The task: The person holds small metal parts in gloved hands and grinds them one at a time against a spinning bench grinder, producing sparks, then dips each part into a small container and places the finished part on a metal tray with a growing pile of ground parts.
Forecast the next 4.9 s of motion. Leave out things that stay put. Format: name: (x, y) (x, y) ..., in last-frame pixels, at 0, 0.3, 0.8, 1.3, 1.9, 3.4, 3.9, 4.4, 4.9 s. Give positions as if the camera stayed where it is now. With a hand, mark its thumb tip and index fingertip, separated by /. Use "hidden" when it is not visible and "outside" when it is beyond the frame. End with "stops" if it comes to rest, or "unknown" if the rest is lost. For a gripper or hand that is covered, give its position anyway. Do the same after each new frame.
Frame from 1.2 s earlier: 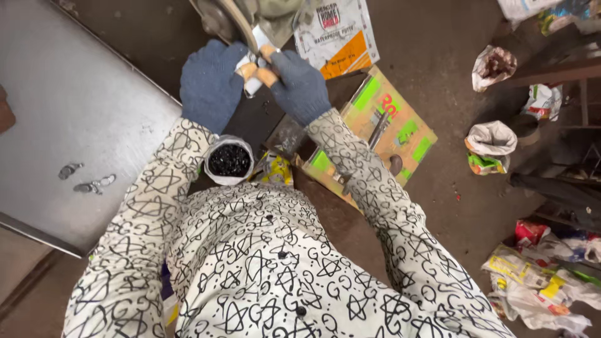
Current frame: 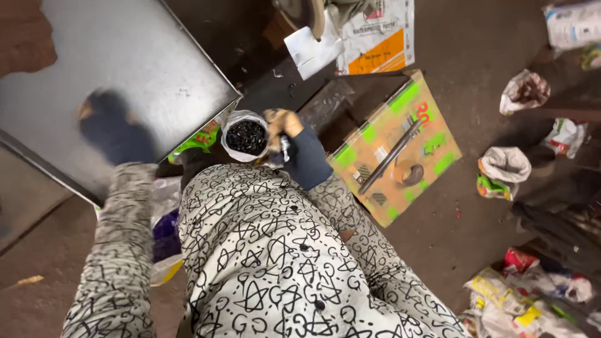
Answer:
small metal part: (222, 108) (241, 106) (327, 44) (328, 41) (280, 133) hidden hidden hidden hidden
small metal part: (126, 139) (126, 139) (126, 139) (126, 139) hidden (337, 49) hidden hidden hidden
small metal part: (154, 132) (154, 132) (154, 132) (154, 132) (154, 132) (154, 132) (251, 109) (349, 87) (345, 44)
left hand: (148, 106)/(120, 72) (224, 95)/(219, 71) (309, 42)/(301, 25) (307, 49)/(307, 35) (149, 137)/(130, 108) (315, 68)/(314, 60) (186, 105)/(173, 83) (325, 72)/(327, 37) (321, 43)/(310, 27)
right hand: (291, 117)/(272, 118) (249, 125)/(259, 109) (309, 49)/(326, 39) (313, 48)/(324, 32) (292, 125)/(281, 118) (331, 48)/(336, 35) (275, 125)/(268, 122) (330, 82)/(331, 71) (318, 48)/(332, 33)

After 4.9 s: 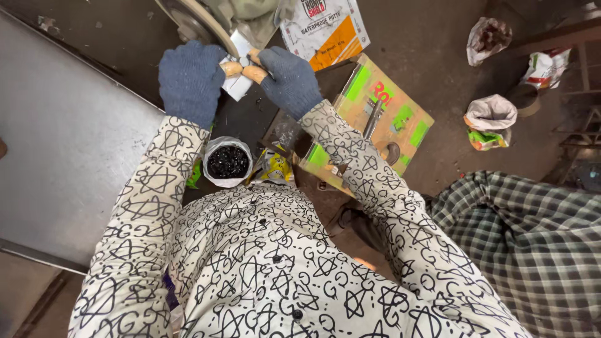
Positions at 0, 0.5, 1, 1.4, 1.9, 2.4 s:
left hand: (241, 61)/(224, 49) (235, 93)/(229, 77) (216, 182)/(197, 161) (185, 177)/(172, 159) (210, 152)/(203, 138) (293, 107)/(300, 113)
right hand: (233, 68)/(242, 50) (241, 72)/(242, 48) outside outside (262, 18)/(262, 23) (316, 116)/(288, 114)

